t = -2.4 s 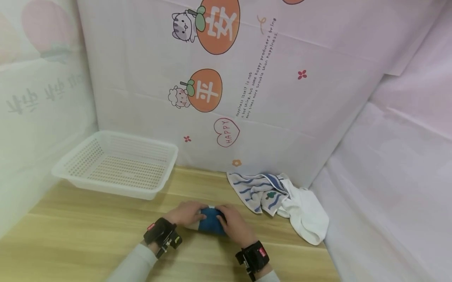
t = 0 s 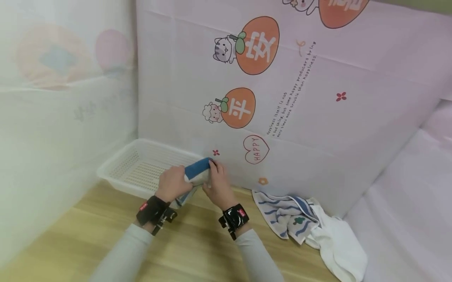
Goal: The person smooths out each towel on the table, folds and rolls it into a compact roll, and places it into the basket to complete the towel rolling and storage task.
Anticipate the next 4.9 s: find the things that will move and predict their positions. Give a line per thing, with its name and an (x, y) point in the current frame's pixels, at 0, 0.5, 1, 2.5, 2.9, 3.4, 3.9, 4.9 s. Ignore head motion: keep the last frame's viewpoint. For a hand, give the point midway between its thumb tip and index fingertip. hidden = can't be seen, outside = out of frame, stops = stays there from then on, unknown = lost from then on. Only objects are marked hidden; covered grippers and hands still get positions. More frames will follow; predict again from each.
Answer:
blue and cream towel: (197, 173) (181, 165) (186, 175) (182, 181) stops
wavy-striped patterned towel: (286, 215) (286, 215) (286, 215) (284, 216) (281, 220) (269, 224) (249, 224) (248, 253)
left hand: (191, 182) (177, 171) (185, 179) (230, 241) (243, 233) (239, 223) (210, 219) (197, 236)
right hand: (211, 173) (194, 189) (194, 189) (274, 230) (264, 227) (245, 228) (263, 250) outside

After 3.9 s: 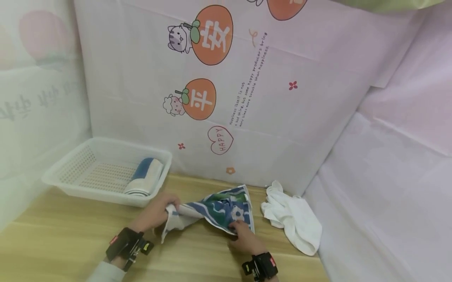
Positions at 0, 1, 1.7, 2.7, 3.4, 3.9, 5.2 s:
wavy-striped patterned towel: (215, 211) (215, 238) (211, 235) (208, 251) (208, 245) (205, 242) (216, 228)
left hand: (177, 212) (163, 230) (172, 209) (173, 242) (178, 221) (175, 206) (178, 183)
right hand: (232, 234) (263, 258) (273, 235) (264, 240) (265, 239) (259, 223) (279, 208)

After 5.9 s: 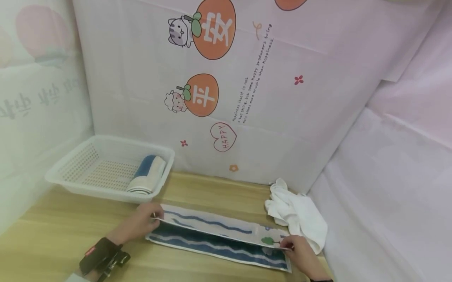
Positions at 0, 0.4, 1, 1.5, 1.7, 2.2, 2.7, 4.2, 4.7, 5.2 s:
wavy-striped patterned towel: (220, 235) (220, 236) (219, 234) (219, 235) (219, 234) (223, 234) (225, 236) (199, 225) (192, 232) (194, 232)
left hand: (165, 222) (164, 240) (174, 230) (172, 232) (172, 232) (176, 232) (200, 227) (196, 210) (167, 225) (185, 233)
right hand: (286, 251) (283, 265) (277, 247) (289, 249) (285, 250) (294, 241) (288, 226) (213, 222) (215, 231) (217, 234)

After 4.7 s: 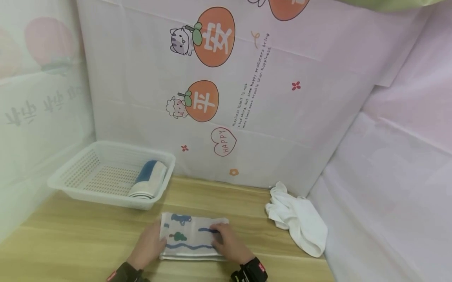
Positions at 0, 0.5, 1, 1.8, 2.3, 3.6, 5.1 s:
wavy-striped patterned towel: (194, 237) (195, 237) (201, 232) (203, 224) (208, 223) (204, 221) (207, 219)
left hand: (169, 230) (187, 237) (192, 217) (200, 226) (200, 234) (205, 247) (207, 243)
right hand: (216, 235) (219, 238) (221, 246) (211, 252) (206, 258) (214, 247) (213, 245)

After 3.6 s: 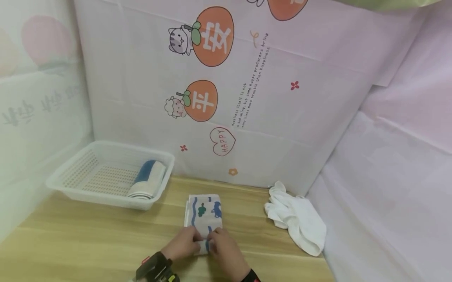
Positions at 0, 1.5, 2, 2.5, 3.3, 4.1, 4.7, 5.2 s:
wavy-striped patterned towel: (203, 221) (206, 219) (205, 221) (206, 218) (207, 225) (202, 238) (205, 233) (203, 233)
left hand: (205, 246) (207, 243) (206, 237) (207, 235) (209, 232) (210, 231) (207, 240) (204, 239)
right hand: (213, 247) (213, 245) (217, 247) (212, 235) (215, 239) (210, 236) (208, 241) (203, 238)

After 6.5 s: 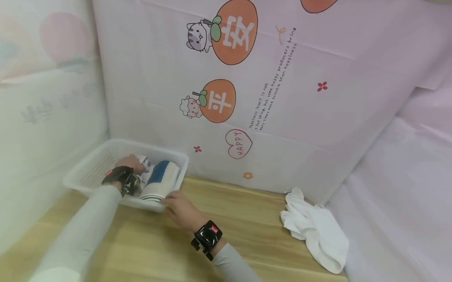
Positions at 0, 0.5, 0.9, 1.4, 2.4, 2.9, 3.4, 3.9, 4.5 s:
wavy-striped patterned towel: (143, 170) (142, 180) (134, 180) stops
white towel: (317, 230) (317, 230) (317, 230) (300, 231) (254, 234) (223, 243) (237, 223) (230, 219) (248, 208)
left hand: (143, 170) (154, 168) (193, 195) (207, 228) (241, 223) (221, 219) (211, 192) (196, 171) (199, 186)
right hand: (167, 205) (168, 206) (221, 210) unknown

